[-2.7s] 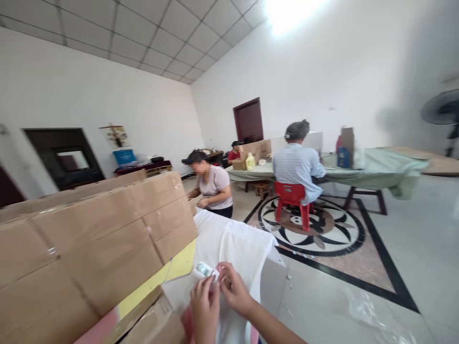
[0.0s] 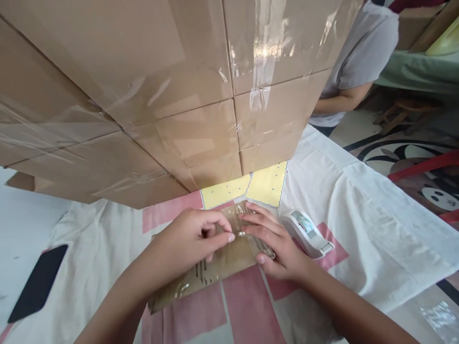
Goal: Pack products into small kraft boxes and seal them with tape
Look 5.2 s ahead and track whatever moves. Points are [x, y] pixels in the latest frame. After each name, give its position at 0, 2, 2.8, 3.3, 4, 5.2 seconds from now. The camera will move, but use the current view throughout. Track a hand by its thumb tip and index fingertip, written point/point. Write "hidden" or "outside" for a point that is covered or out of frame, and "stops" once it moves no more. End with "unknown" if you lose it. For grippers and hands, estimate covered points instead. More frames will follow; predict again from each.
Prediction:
small kraft box: [212, 260] [238, 236] [216, 262] [218, 276] [216, 264] [213, 262]
strip of clear tape: [237, 234] hidden [240, 242] [235, 269] [215, 286] [232, 242]
right hand: [255, 258]/[240, 234] [256, 249]/[250, 215] [255, 250]/[239, 234] [259, 254]/[239, 239] [255, 257]/[240, 238] [249, 256]/[244, 224]

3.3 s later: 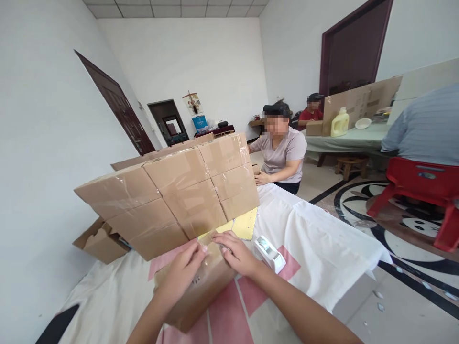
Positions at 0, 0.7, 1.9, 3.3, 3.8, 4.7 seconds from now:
small kraft box: [202, 285] [202, 277] [201, 272] [198, 275] [200, 270] [202, 274]
strip of clear tape: [206, 249] [195, 253] [208, 245] [204, 242] [202, 240] [206, 244]
left hand: [207, 247]/[203, 261] [198, 250]/[194, 260] [209, 245]/[204, 251] [204, 239]/[202, 243] [201, 237]/[200, 243] [200, 248]/[200, 245]
right hand: [222, 250]/[211, 242] [221, 255]/[212, 242] [220, 258]/[214, 233] [220, 259]/[213, 235] [220, 255]/[214, 234] [225, 249]/[220, 238]

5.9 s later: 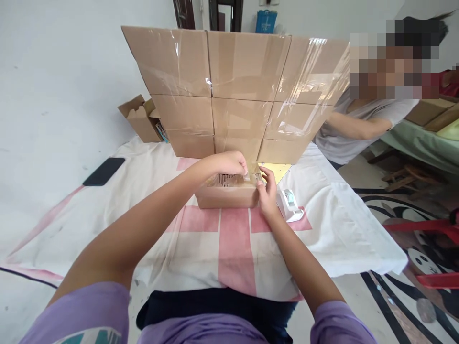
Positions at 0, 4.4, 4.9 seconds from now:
small kraft box: [228, 189] hidden [209, 200]
colorful product packet: hidden [167, 227] [153, 252]
right hand: [259, 180]/[260, 169] [181, 242]/[184, 222] [174, 260]/[169, 248]

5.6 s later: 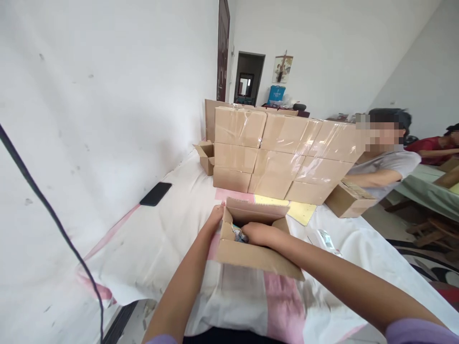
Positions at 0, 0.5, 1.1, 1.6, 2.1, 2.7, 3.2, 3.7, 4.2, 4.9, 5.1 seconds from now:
small kraft box: [255, 244] [254, 246] [257, 231] [262, 233] [264, 230] [267, 232] [271, 236] stops
colorful product packet: [240, 234] [241, 235] [259, 232] [259, 232] [259, 232] hidden hidden hidden hidden hidden hidden
left hand: [227, 202]/[228, 211] [222, 198]/[226, 209] [217, 197]/[226, 204] [233, 205]/[239, 207] [235, 223]/[246, 212] [242, 224]/[239, 206] [264, 246]/[265, 226] stops
right hand: [251, 245]/[247, 244] [254, 240]/[249, 240] [287, 224]/[282, 231] [291, 231]/[282, 233] [294, 229]/[289, 226] [300, 228]/[295, 216] [306, 229]/[289, 225] stops

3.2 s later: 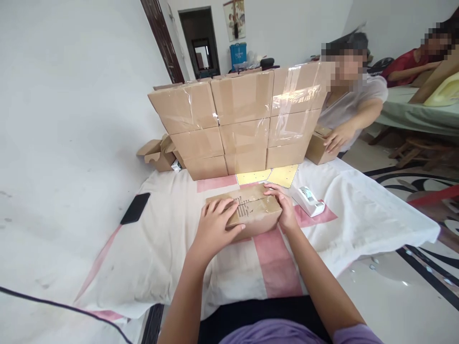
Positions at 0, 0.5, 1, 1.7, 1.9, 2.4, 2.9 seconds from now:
right hand: [279, 193]/[264, 195] [276, 194]/[264, 195] [277, 195]/[264, 195] [277, 194]/[264, 194] [277, 194]/[264, 194] [319, 193]/[313, 191] [315, 195]/[305, 192]

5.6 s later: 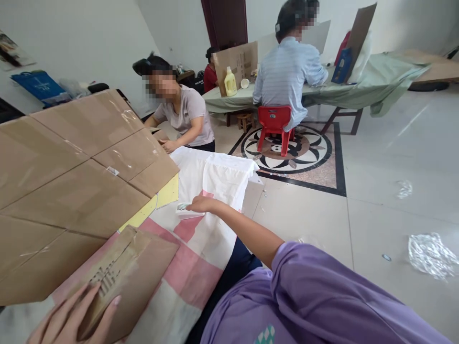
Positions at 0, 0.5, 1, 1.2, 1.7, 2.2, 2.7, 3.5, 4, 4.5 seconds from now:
white tape dispenser: [188, 209] [194, 211] [194, 214] [194, 214] [193, 214] [194, 214] [190, 214] [172, 208] [169, 210] [167, 213]
right hand: [185, 211]/[191, 209] [190, 210]/[193, 213] [192, 210]/[197, 212] [193, 211]/[197, 212] [195, 209]/[198, 209] [196, 209]/[202, 209] [199, 207]/[200, 208] [194, 204]/[195, 205] [196, 210]/[197, 212] [197, 211]/[199, 213]

